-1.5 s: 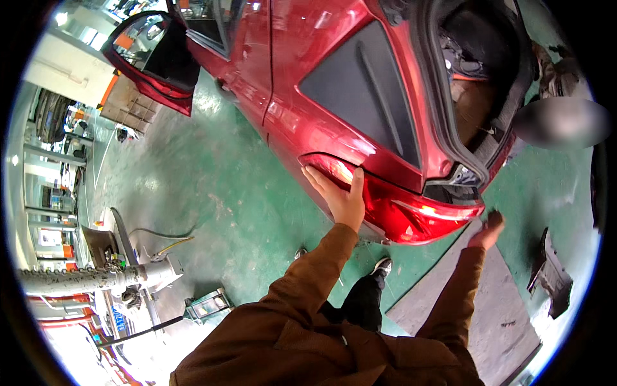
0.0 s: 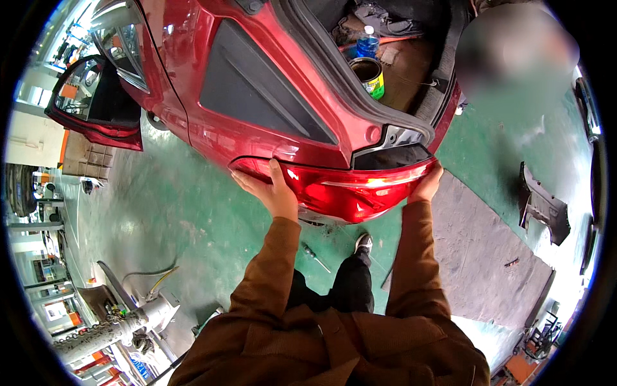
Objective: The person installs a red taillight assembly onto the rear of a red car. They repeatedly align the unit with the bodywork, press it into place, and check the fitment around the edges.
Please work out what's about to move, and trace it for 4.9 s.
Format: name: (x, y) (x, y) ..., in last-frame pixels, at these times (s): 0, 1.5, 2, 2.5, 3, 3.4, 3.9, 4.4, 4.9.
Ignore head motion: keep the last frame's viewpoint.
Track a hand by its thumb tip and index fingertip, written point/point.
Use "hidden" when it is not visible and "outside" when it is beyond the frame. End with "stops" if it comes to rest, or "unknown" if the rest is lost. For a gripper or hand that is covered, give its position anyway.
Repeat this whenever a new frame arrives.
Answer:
red taillight assembly: (339, 190) (353, 182) (357, 181) (356, 185) (338, 173) (335, 167) (335, 165) (331, 164) (327, 165)
left hand: (270, 161)/(234, 171) (281, 155)/(238, 168) (287, 156)/(240, 167) (285, 157)/(240, 167) (335, 195)/(306, 206) (338, 193)/(307, 208) (357, 204)/(320, 216) (362, 215)/(325, 226) (352, 202)/(315, 214)
right hand: (440, 162)/(428, 153) (449, 158)/(438, 151) (444, 154)/(432, 147) (447, 148)/(436, 145) (408, 144)/(414, 101) (389, 135)/(383, 101) (399, 132)/(393, 98) (394, 132)/(384, 99) (390, 128)/(379, 94)

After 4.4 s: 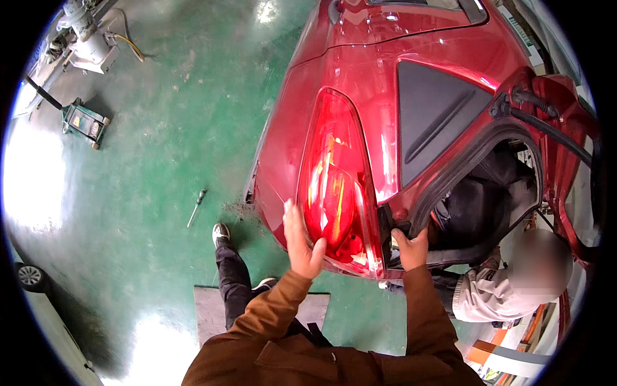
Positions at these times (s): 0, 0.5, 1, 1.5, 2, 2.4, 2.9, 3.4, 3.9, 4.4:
red taillight assembly: (339, 188) (339, 185) (341, 186) (339, 190) (340, 189) (342, 189) (339, 188) (341, 197) (330, 190) (342, 210)
left hand: (321, 237)/(295, 205) (329, 222)/(307, 190) (326, 221)/(305, 189) (328, 224)/(300, 195) (333, 225)/(308, 196) (331, 221)/(306, 192) (339, 200)/(312, 167) (341, 172)/(313, 138) (315, 92)/(294, 70) (363, 159)/(343, 114)

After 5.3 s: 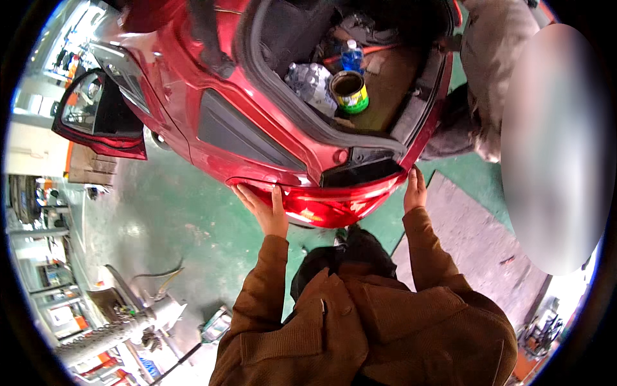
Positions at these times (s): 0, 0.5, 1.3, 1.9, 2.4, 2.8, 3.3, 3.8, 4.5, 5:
red taillight assembly: (323, 203) (318, 198) (300, 194) (310, 203) (307, 196) (323, 192) (319, 182) (322, 179) (325, 181) (332, 191)
left hand: (276, 187)/(238, 183) (274, 207)/(236, 182) (376, 215)/(388, 181) (380, 202)/(389, 178) (374, 205)/(388, 180) (390, 192)/(408, 170) (391, 183)/(399, 164) (391, 180)/(402, 165) (393, 180)/(404, 163) (384, 182)/(398, 157)
right hand: (411, 171)/(412, 164) (405, 166)/(402, 160) (405, 165)/(401, 159) (409, 182)/(406, 171) (413, 191)/(410, 182) (375, 201)/(384, 193) (368, 206)/(382, 200) (359, 204)/(377, 202) (355, 200)/(374, 195) (402, 194)/(401, 184)

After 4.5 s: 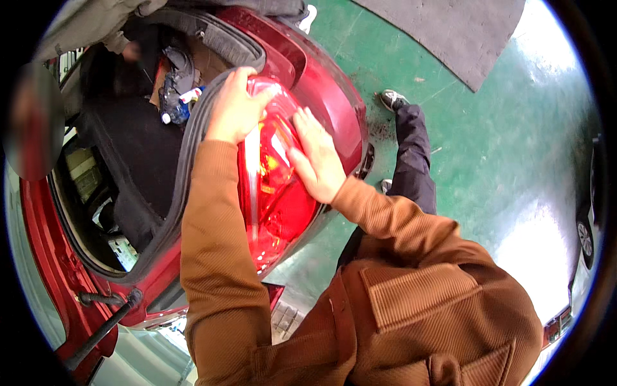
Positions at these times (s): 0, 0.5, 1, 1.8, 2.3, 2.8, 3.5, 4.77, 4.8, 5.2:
red taillight assembly: (278, 174) (279, 167) (265, 174) (271, 165) (263, 121) (264, 113) (247, 81) (243, 110) (239, 114) (239, 119)
left hand: (271, 88)/(253, 69) (265, 111)/(233, 88) (283, 236)/(259, 222) (215, 165)/(201, 169) (209, 180)/(192, 168) (202, 185)/(189, 176) (205, 187)/(192, 180) (213, 173)/(192, 163) (212, 171)/(191, 161) (214, 167)/(192, 161)
right hand: (283, 160)/(287, 124) (292, 74)/(287, 69) (259, 90)/(259, 88) (272, 97)/(275, 84) (267, 109)/(263, 89) (264, 107)/(262, 93) (250, 83)/(245, 63) (250, 96)/(245, 74) (251, 95)/(247, 74) (249, 94)/(251, 75)

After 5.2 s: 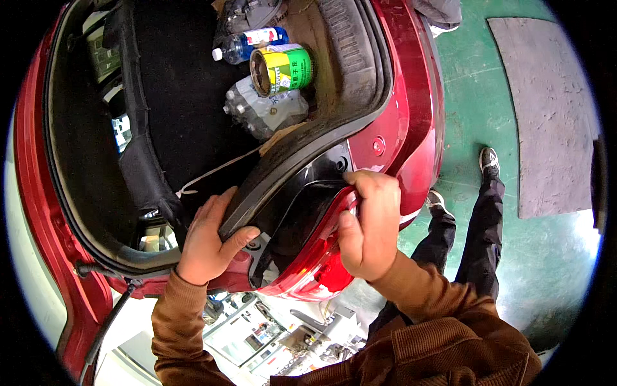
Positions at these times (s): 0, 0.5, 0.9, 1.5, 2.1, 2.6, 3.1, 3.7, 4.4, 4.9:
red taillight assembly: (316, 246) (311, 252) (311, 256) (303, 270) (305, 232) (292, 237) (310, 250) (312, 231) (301, 128) (287, 211)
left hand: (258, 231)/(232, 187) (256, 232)/(232, 188) (259, 226)/(233, 185) (261, 217)/(228, 175) (288, 276)/(280, 273) (257, 269)/(263, 273) (259, 261)/(264, 265) (344, 274)/(319, 275) (382, 277)/(377, 261) (329, 302)/(312, 291)
right hand: (345, 202)/(364, 163) (338, 211)/(351, 174) (366, 188)/(382, 149) (362, 183)/(363, 156) (411, 60)/(398, 57) (380, 86)/(374, 76) (402, 75)/(405, 70) (382, 81)/(389, 69) (355, 72)/(352, 60) (361, 62)/(364, 54)

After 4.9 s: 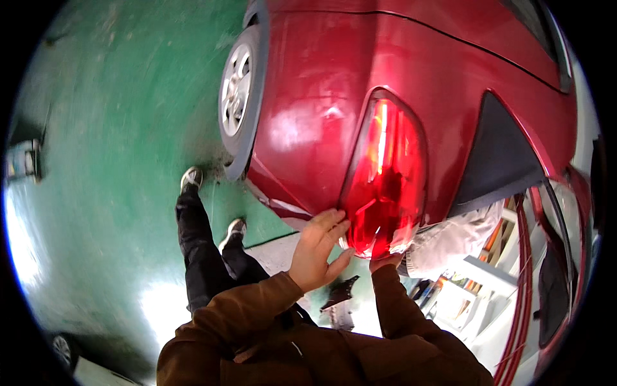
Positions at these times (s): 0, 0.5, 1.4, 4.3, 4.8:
red taillight assembly: (384, 181) (349, 200) (355, 211) (359, 211) (361, 203)
left hand: (349, 251)/(348, 222) (389, 191)/(393, 125) (407, 150)/(399, 104) (395, 130)/(384, 83) (394, 141)/(394, 97)
right hand: (403, 241)/(394, 229) (382, 247)/(370, 238) (363, 221)/(354, 213) unknown

